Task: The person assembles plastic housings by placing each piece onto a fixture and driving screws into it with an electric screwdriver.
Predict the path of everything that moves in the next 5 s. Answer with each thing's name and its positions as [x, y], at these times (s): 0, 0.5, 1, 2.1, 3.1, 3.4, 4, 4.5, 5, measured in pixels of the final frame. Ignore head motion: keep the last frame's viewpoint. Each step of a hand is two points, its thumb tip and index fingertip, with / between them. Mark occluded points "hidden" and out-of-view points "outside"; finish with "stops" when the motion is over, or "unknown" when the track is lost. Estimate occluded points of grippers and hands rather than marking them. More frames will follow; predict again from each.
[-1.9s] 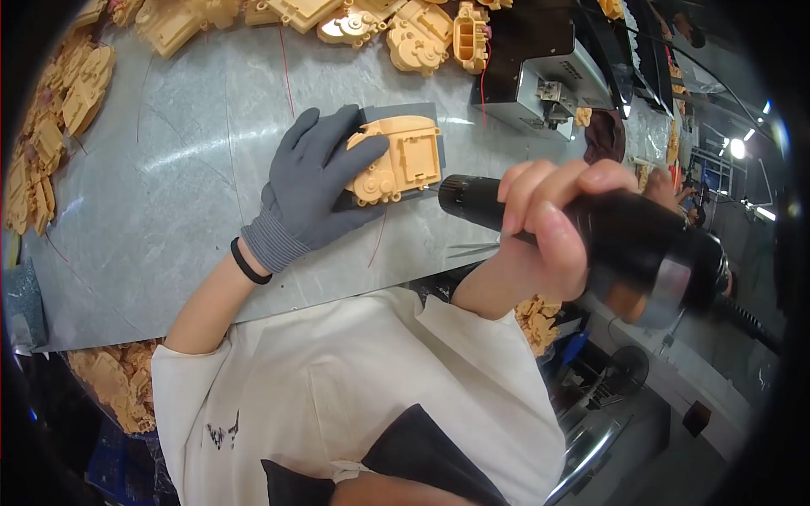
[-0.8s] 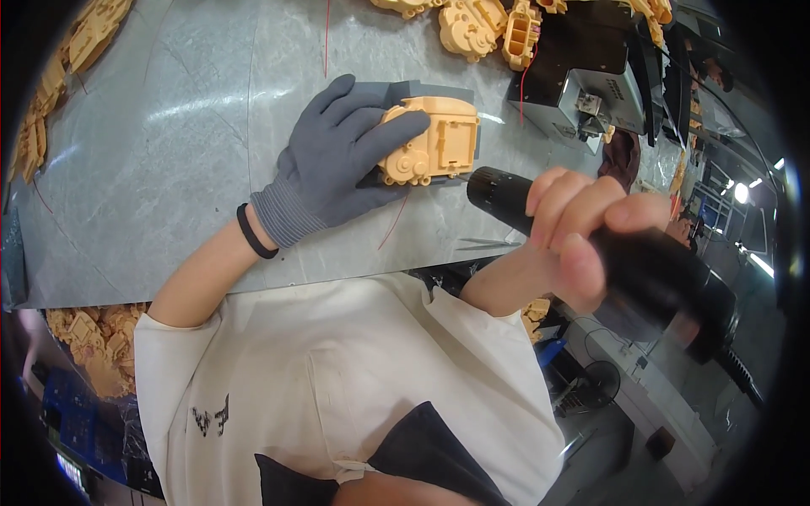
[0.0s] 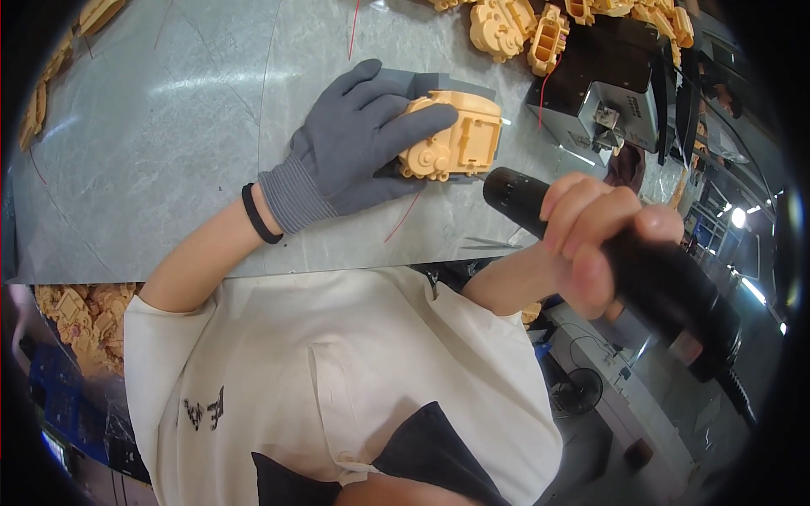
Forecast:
black electric screwdriver: [623, 259] [622, 254] [658, 305] [686, 189] [621, 267] [622, 268] [621, 266] [618, 273] [616, 264]
left hand: [408, 177]/[448, 114] [645, 218]/[598, 212] [657, 372]/[712, 293] [412, 177]/[442, 102] [424, 183]/[454, 115] [432, 180]/[455, 112] stops
right hand: [575, 258]/[661, 216] [592, 216]/[651, 165] [628, 264]/[679, 248] [687, 159]/[703, 164] [585, 255]/[662, 214] [580, 254]/[654, 215] [602, 272]/[666, 226] [594, 286]/[661, 238] [583, 261]/[663, 227]

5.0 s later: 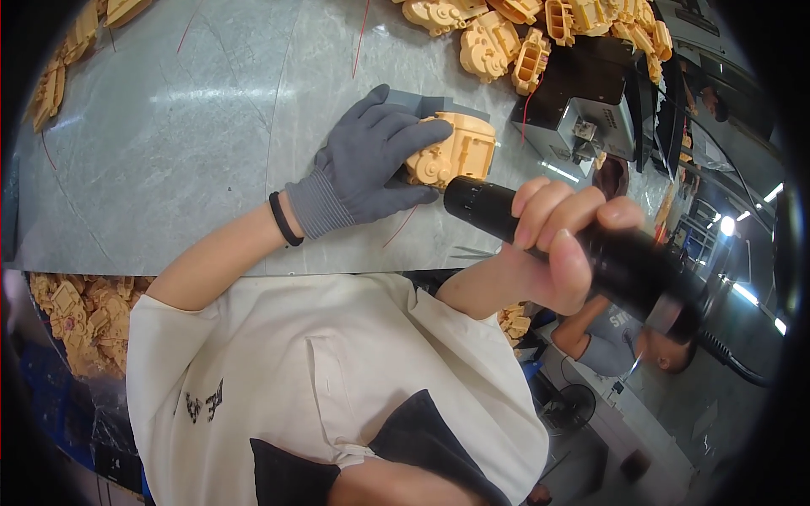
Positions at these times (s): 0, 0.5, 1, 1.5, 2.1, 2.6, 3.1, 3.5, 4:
black electric screwdriver: [589, 244] [577, 246] [618, 266] [635, 212] [611, 218] [605, 208] [601, 209] stops
left hand: [426, 188]/[444, 126] [424, 191]/[444, 128] [412, 192]/[436, 133] [414, 181]/[429, 115] [417, 186]/[432, 137] [412, 177]/[418, 153] [397, 161]/[402, 142] stops
right hand: [559, 244]/[627, 208] [523, 237]/[588, 211] [626, 283]/[660, 261] [628, 187]/[646, 178] [612, 220]/[656, 162] [608, 214]/[649, 158] [597, 209]/[651, 158] [590, 202]/[645, 152] [601, 204]/[646, 155]

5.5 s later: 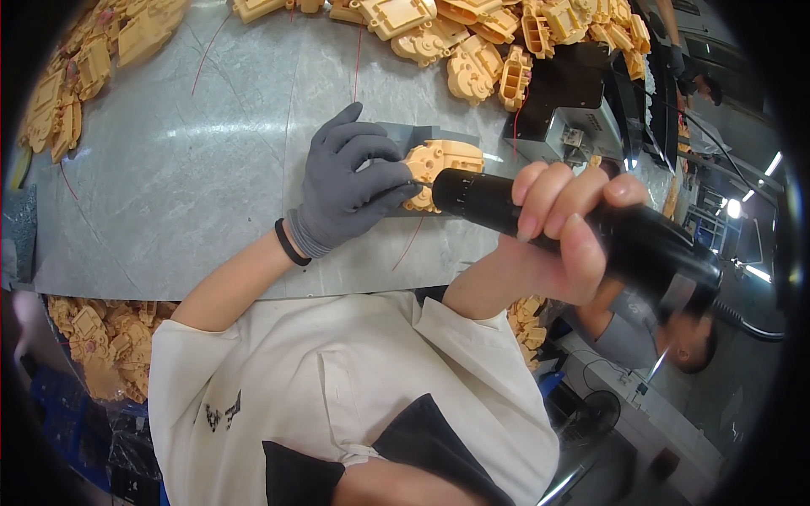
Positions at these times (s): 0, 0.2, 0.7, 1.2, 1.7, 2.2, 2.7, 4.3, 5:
black electric screwdriver: [585, 228] [585, 227] [583, 233] [578, 222] [602, 221] [593, 176] [583, 161] [632, 180] [668, 295]
tan plastic housing: [438, 173] [440, 174] [438, 174] [437, 173] [436, 175] [436, 174] [436, 176] [72, 299] hidden
left hand: [405, 189]/[404, 174] [406, 192]/[406, 175] [407, 191]/[404, 176] [405, 192]/[404, 176] [421, 201]/[420, 153] [424, 202]/[421, 138] [423, 208]/[423, 141] [74, 324]/[76, 305] [186, 55]/outside
right hand: [574, 231]/[635, 179] [571, 234]/[633, 180] [574, 240]/[637, 186] [562, 230]/[628, 172] [601, 218]/[652, 174] [569, 150]/[611, 115] [549, 145]/[606, 110] [612, 170]/[632, 160] [667, 294]/[711, 273]

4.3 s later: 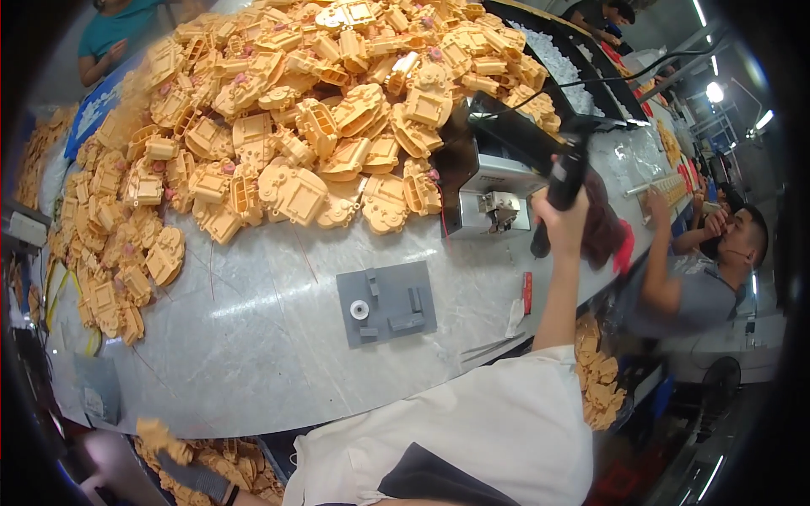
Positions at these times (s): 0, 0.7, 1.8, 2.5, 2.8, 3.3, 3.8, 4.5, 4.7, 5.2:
black electric screwdriver: [563, 190] [615, 285] [617, 303] [645, 321] [665, 324] [625, 288] [615, 278] [623, 278] [620, 270] [603, 244]
tan plastic housing: [218, 218] [218, 218] [222, 230] [275, 269] [287, 290] [275, 285] [391, 300] [392, 302] [394, 300] [392, 292]
left hand: [166, 457]/[166, 445] [199, 278]/[154, 248] [243, 253]/[215, 218] [272, 292]/[262, 265] [280, 305]/[266, 277] [274, 301]/[279, 247] [398, 336]/[396, 271] [398, 339]/[381, 275] [401, 333]/[377, 274] [393, 324]/[369, 273]
right hand: [539, 198]/[552, 173] [612, 285]/[659, 218] [658, 329]/[687, 281] [660, 332]/[695, 289] [635, 326]/[685, 276] [663, 303]/[689, 253] [672, 299]/[690, 259] [670, 301]/[689, 269] [667, 283]/[663, 282] [621, 227]/[644, 192]

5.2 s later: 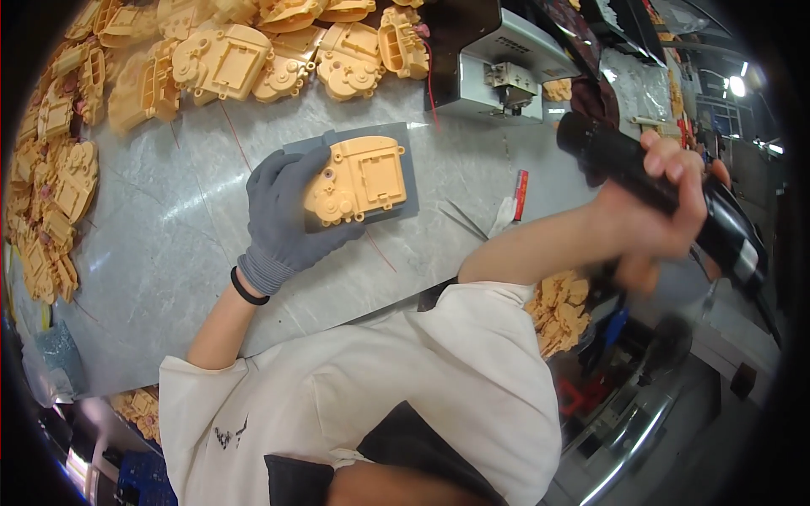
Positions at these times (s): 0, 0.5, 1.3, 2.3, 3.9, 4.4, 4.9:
black electric screwdriver: [661, 186] [618, 94] [517, 243] [599, 211] [348, 285] [623, 89] [461, 171]
right hand: [694, 181]/[722, 155] [606, 55]/[630, 50] [474, 235]/[560, 169] [614, 202]/[667, 155] [330, 293]/[327, 227] [619, 61]/[645, 53] [469, 179]/[507, 53]

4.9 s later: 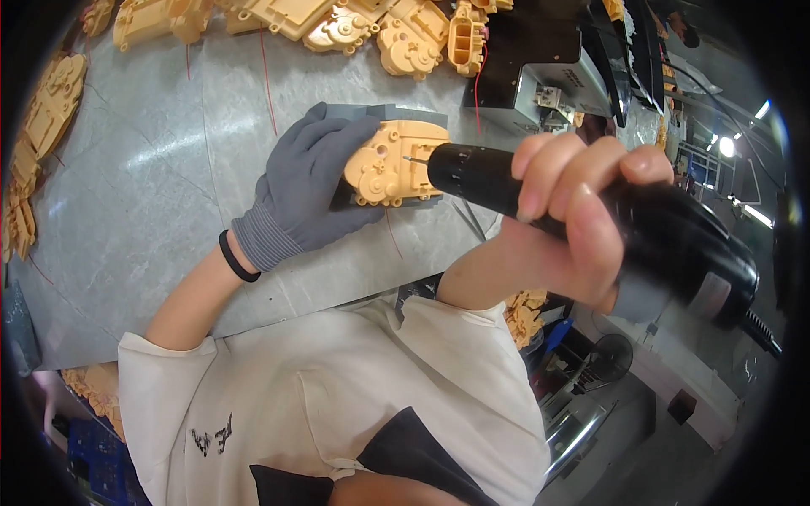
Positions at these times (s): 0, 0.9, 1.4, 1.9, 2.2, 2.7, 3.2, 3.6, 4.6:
black electric screwdriver: [595, 213] [564, 134] [583, 279] [583, 255] [570, 245] [564, 254] [565, 266] [562, 259] [570, 269]
tan plastic housing: [395, 162] [395, 165] [415, 158] [61, 341] hidden hidden hidden hidden hidden
tan plastic housing: [57, 99] [57, 99] [57, 99] [57, 99] [57, 99] [174, 93] [310, 159] [261, 208] [431, 164]
left hand: [370, 204]/[378, 122] [368, 203]/[375, 123] [391, 173]/[388, 98] [79, 357]/[57, 367] unknown
right hand: [598, 220]/[660, 149] [507, 101]/[549, 28] [613, 293]/[641, 263] [609, 249]/[619, 235] [598, 239]/[605, 224] [580, 241]/[593, 227] [578, 254]/[597, 238] [572, 249]/[592, 230] [584, 259]/[604, 241]

